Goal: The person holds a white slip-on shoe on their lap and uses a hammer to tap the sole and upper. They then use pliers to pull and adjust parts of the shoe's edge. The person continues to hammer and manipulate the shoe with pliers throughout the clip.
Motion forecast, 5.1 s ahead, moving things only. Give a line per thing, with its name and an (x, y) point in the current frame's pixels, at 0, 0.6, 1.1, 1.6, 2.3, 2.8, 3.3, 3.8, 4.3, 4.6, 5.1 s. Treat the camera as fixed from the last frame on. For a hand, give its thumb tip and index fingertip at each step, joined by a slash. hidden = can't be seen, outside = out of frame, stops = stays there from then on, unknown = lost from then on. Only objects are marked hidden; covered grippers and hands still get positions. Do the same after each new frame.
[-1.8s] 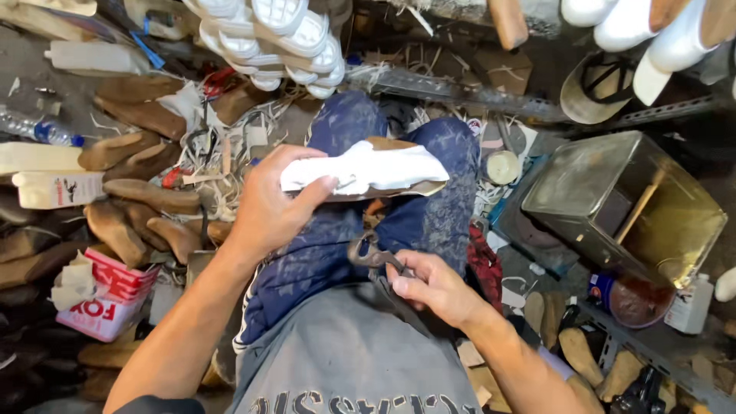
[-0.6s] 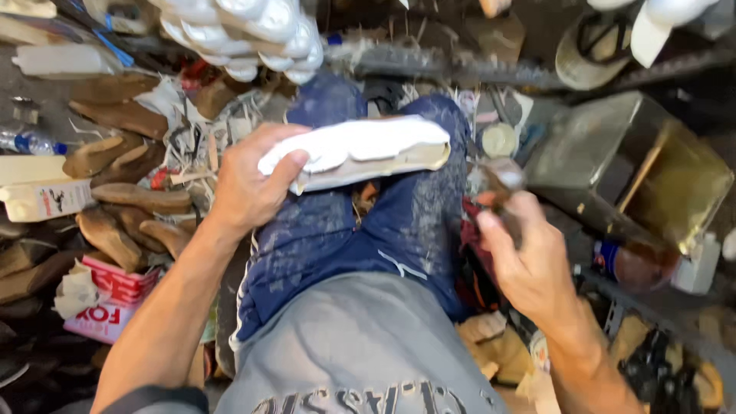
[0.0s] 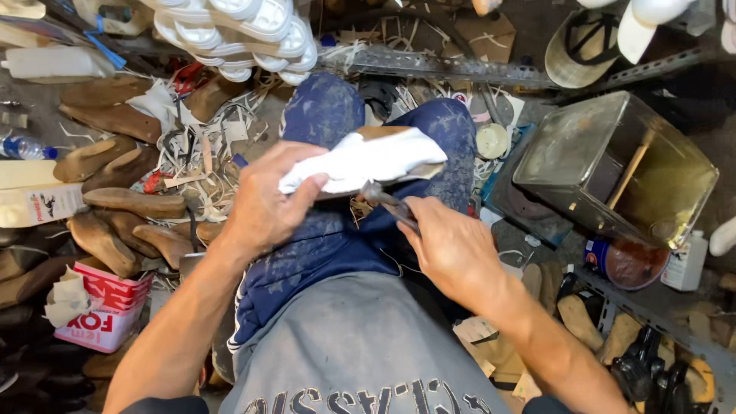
white slip-on shoe on a wooden last: (363, 162) (365, 169) (368, 184) (374, 170) (373, 169) (374, 176) (378, 185) (374, 192) (370, 177) (371, 166) (378, 168)
metal pincer pliers: (398, 210) (387, 226) (386, 238) (389, 218) (398, 250) (399, 236) (395, 247) (394, 246) (394, 244) (381, 252) (398, 233)
left hand: (323, 175)/(326, 152) (329, 188)/(333, 160) (337, 218)/(339, 193) (335, 190)/(340, 165) (338, 191)/(342, 164) (341, 203)/(346, 176) (351, 222)/(355, 195) (342, 226)/(348, 196) (336, 207)/(343, 181) (323, 172)/(329, 148) (341, 200)/(341, 157)
right hand: (399, 226)/(401, 211) (390, 238)/(389, 206) (385, 261)/(387, 245) (388, 232)/(389, 223) (392, 266)/(392, 244) (399, 252)/(400, 218) (390, 270)/(395, 246) (395, 264)/(399, 248) (388, 263)/(389, 249) (400, 255)/(388, 231) (395, 247)/(395, 223)

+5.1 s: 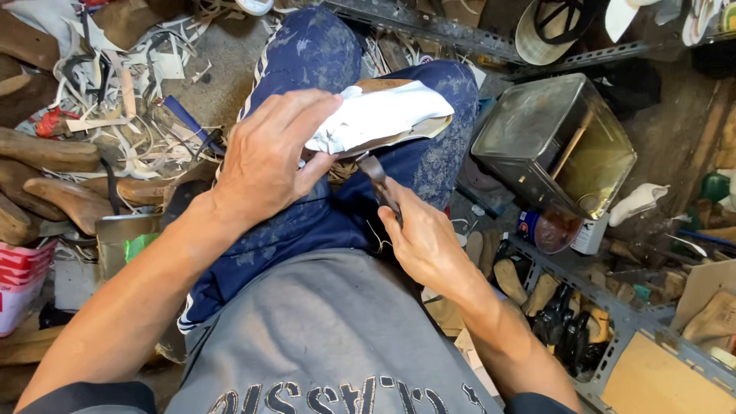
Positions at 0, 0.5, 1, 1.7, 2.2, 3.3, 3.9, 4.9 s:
white slip-on shoe on a wooden last: (377, 117) (383, 125) (379, 119) (388, 96) (386, 108) (398, 117) (403, 109) (394, 107)
metal pincer pliers: (386, 193) (392, 207) (397, 205) (390, 172) (387, 193) (395, 176) (404, 171) (390, 143)
left hand: (328, 153)/(337, 99) (333, 160)/(353, 136) (334, 155)/(348, 127) (334, 121)/(351, 81) (336, 143)/(331, 74) (362, 135)/(354, 94) (367, 134)/(357, 97) (358, 130)/(351, 90)
right hand: (385, 208)/(382, 183) (383, 216)/(384, 235) (383, 209)/(371, 210) (385, 169)/(380, 164) (381, 188)/(374, 188) (414, 189)/(407, 162) (410, 181)/(415, 169) (406, 176)/(413, 133)

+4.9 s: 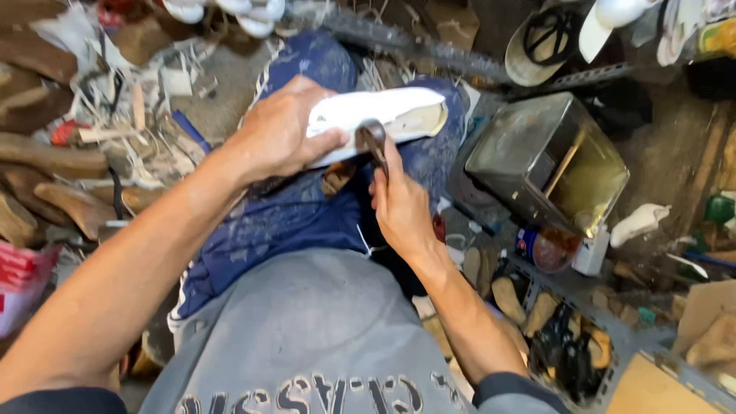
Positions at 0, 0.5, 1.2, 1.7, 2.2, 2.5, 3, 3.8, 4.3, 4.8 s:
white slip-on shoe on a wooden last: (377, 121) (371, 122) (355, 131) (363, 135) (364, 121) (356, 160) (347, 149) (345, 143) (341, 138) (335, 146)
metal pincer pliers: (378, 156) (363, 175) (352, 195) (354, 207) (382, 260) (393, 244) stops
cobbler's hammer with wooden handle: hidden outside outside outside outside outside outside (314, 131) (355, 187) (302, 165)
left hand: (342, 141)/(338, 106) (324, 153)/(333, 98) (300, 149)/(309, 118) (337, 183)/(326, 139) (332, 150)/(318, 124) (327, 164)/(318, 140) (318, 159)/(317, 136) (304, 148)/(309, 121) (302, 144)/(307, 116) (296, 157)/(300, 119)
right hand: (388, 184)/(394, 144) (366, 188)/(363, 150) (354, 208)/(349, 205) (349, 206)/(354, 208) (392, 263)/(381, 232) outside (417, 51)/(406, 44) (341, 169)/(338, 145) (354, 196)/(353, 168) (332, 176)/(333, 154)

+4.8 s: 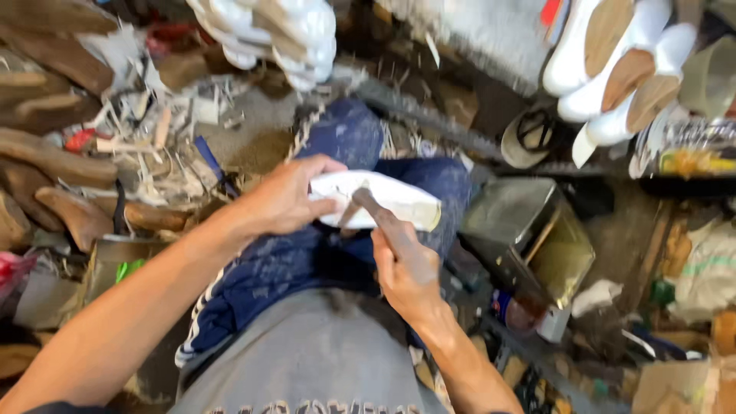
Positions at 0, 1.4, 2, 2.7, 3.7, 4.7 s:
white slip-on shoe on a wooden last: (375, 200) (394, 173) (399, 179) (398, 174) (403, 174) (393, 179)
cobbler's hammer with wooden handle: (396, 236) (481, 259) (508, 252) (514, 194) (514, 233) (512, 207)
left hand: (340, 205)/(345, 170) (442, 250)/(466, 201) (405, 204)/(402, 179) (409, 204)/(400, 176) (409, 197)/(407, 168) (405, 208)/(403, 178)
right hand: (379, 231)/(380, 211) (470, 251)/(462, 258) (491, 253)/(479, 244) (486, 193)/(470, 200) (491, 226)/(488, 218) (494, 192)/(480, 179)

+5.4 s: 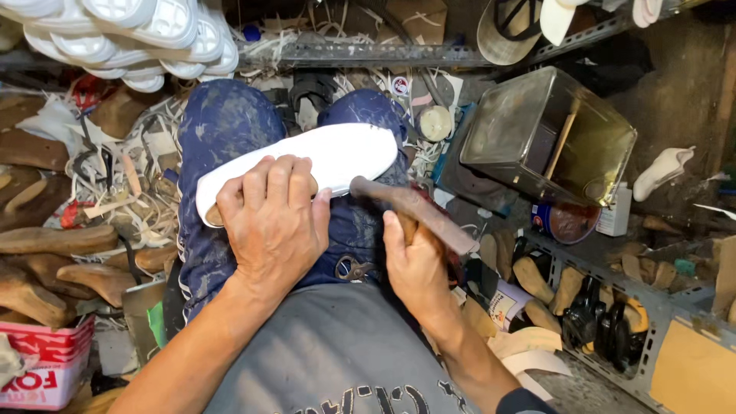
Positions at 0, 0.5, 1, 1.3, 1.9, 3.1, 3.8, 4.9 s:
white slip-on shoe on a wooden last: (299, 170) (304, 169) (299, 165) (298, 176) (297, 175) (292, 175) (302, 177) (280, 176)
cobbler's hammer with wooden handle: (414, 216) (418, 214) (401, 197) (392, 202) (418, 242) (410, 189) outside outside
left hand: (324, 189)/(307, 160) (327, 190)/(309, 158) (327, 189)/(306, 158) (330, 194)/(309, 165) (327, 191)/(304, 162) (327, 193)/(307, 164) (328, 239)/(327, 224) (208, 156)/(282, 137)
right hand: (387, 221)/(399, 206) (396, 208)/(397, 185) (380, 189)/(388, 182) (375, 197)/(366, 168) (390, 220)/(378, 204) (393, 174)/(381, 150) outside (367, 95)/(366, 91)

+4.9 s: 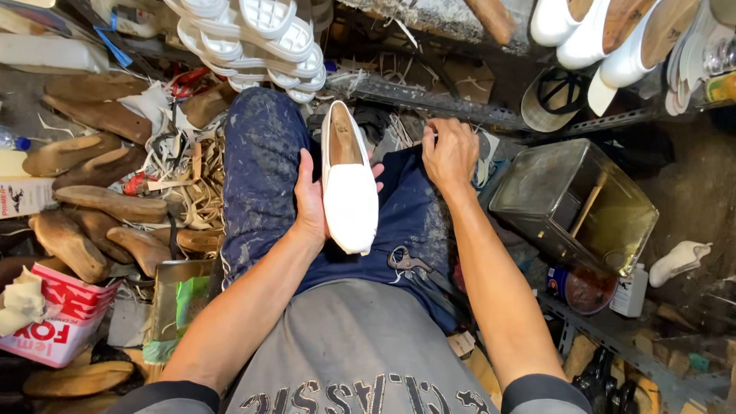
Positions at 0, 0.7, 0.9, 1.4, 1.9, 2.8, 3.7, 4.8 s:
white slip-on shoe on a wooden last: (348, 178) (353, 179) (355, 178) (351, 176) (353, 177) (353, 178) (323, 158) (346, 183)
left hand: (301, 148)/(357, 147) (296, 147)/(364, 141) (299, 148)/(361, 140) (297, 145)/(360, 139) (302, 145)/(357, 139) (309, 144)/(369, 150) (275, 164)/(352, 145) (298, 170)/(333, 144)
right hand: (430, 129)/(429, 126) (430, 128)/(430, 125) (429, 128)/(429, 125) (430, 127)/(429, 125) (432, 127)/(429, 123) (415, 196)/(414, 180) (414, 183)/(412, 173) (414, 183)/(415, 181)

